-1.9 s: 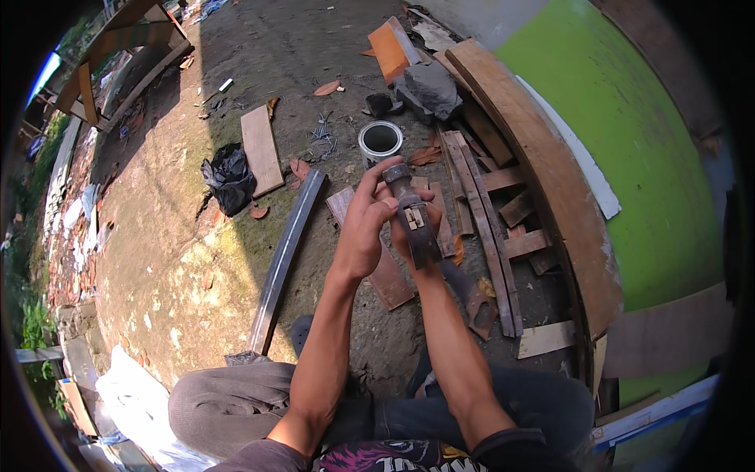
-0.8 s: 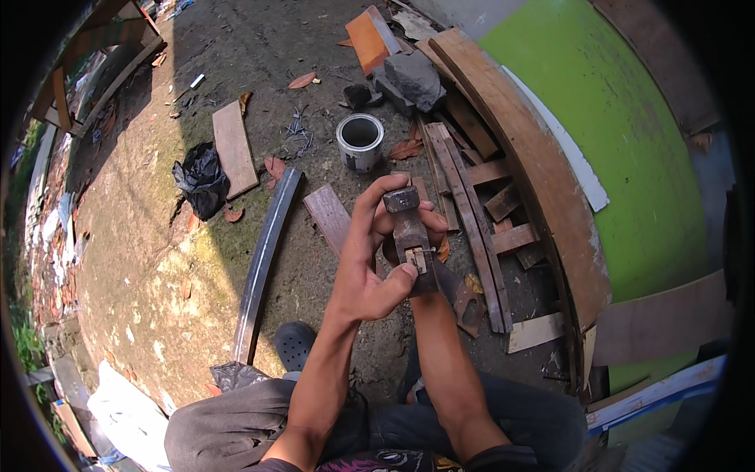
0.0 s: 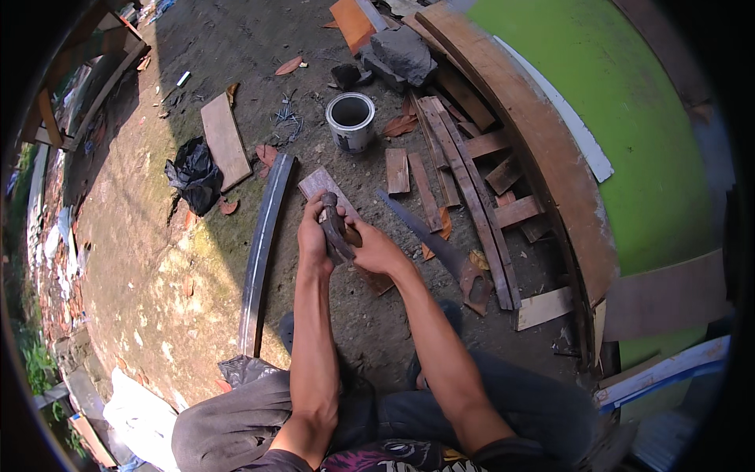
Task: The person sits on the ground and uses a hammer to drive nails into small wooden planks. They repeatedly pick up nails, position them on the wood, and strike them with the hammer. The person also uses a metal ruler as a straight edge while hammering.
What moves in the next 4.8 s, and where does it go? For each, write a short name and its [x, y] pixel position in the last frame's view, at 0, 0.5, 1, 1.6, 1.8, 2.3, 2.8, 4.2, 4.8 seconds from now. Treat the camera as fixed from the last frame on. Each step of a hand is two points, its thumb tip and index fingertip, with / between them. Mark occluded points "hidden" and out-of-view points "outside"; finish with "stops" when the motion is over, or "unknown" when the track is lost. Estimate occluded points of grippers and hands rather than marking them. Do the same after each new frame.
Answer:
claw hammer with wooden handle: [335, 229] [341, 232] [348, 235] [352, 246] [358, 246] [378, 241] [392, 243] [337, 223] [326, 231]
small metal nail: [367, 217] [345, 215] [352, 214] [354, 218] [364, 215] hidden hidden hidden hidden
left hand: [315, 200]/[326, 189] [332, 211]/[338, 192] [346, 212]/[347, 192] [347, 214]/[351, 200] [358, 215]/[355, 201] [389, 217]/[386, 218] [428, 230]/[409, 216] [380, 224]/[367, 186] [356, 227]/[335, 199]
right hand: [344, 244]/[347, 224] [351, 214]/[351, 204] [357, 215]/[360, 209] [360, 215]/[364, 214] [365, 213]/[367, 220] [383, 214]/[385, 222] [420, 213]/[426, 221] [369, 186]/[383, 199] [435, 174]/[437, 183]

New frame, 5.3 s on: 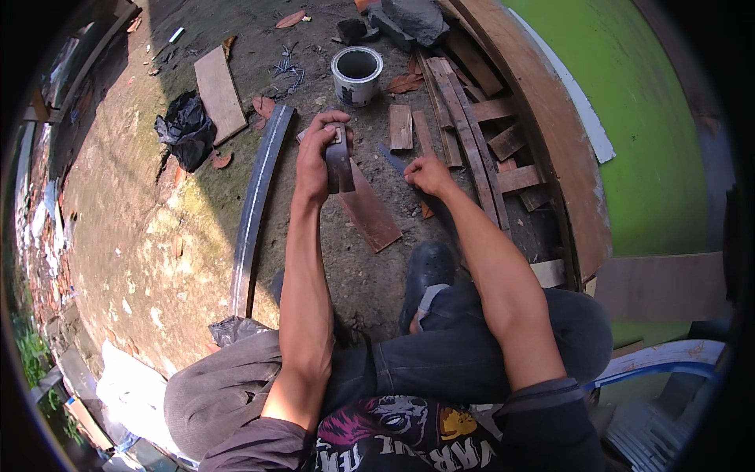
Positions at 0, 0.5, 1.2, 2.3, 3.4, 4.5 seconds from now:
claw hammer with wooden handle: [337, 162] [313, 160] [289, 169] [207, 161] [257, 172] [405, 185]
small metal nail: [403, 175] [387, 172] [324, 120] hidden hidden hidden
left hand: [334, 129]/[344, 118] [305, 133]/[316, 121] [275, 141]/[287, 127] [251, 125]/[283, 77] [245, 137]/[261, 135] [392, 153]/[398, 162]
right hand: [407, 178]/[406, 175] [392, 179]/[392, 176] [322, 122]/[325, 127] [296, 233]/[291, 125] [265, 217]/[284, 142] [378, 199]/[402, 192]

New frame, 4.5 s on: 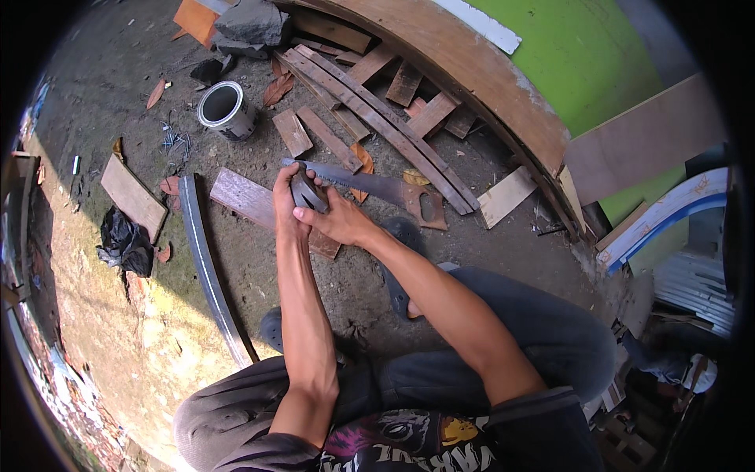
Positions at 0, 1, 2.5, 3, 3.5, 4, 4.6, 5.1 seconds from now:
claw hammer with wooden handle: [308, 194] [329, 188] [253, 243] [254, 256] [247, 256] stops
short brown wooden block: [293, 133] [293, 133] [299, 143] [300, 141] [240, 177] [282, 124] [274, 142] hidden
left hand: [292, 164]/[304, 169] [321, 158]/[326, 162] [283, 214]/[248, 219] [279, 226]/[248, 233] [214, 192]/[224, 188] [236, 215]/[227, 233] [228, 221]/[195, 226] [228, 225]/[193, 222]
right hand: [297, 218]/[326, 192] [320, 196]/[339, 163] [281, 144]/[276, 119] [294, 145]/[290, 118] [231, 149]/[245, 162] [292, 120]/[300, 125] [269, 176]/[275, 169] [197, 146]/[198, 144]

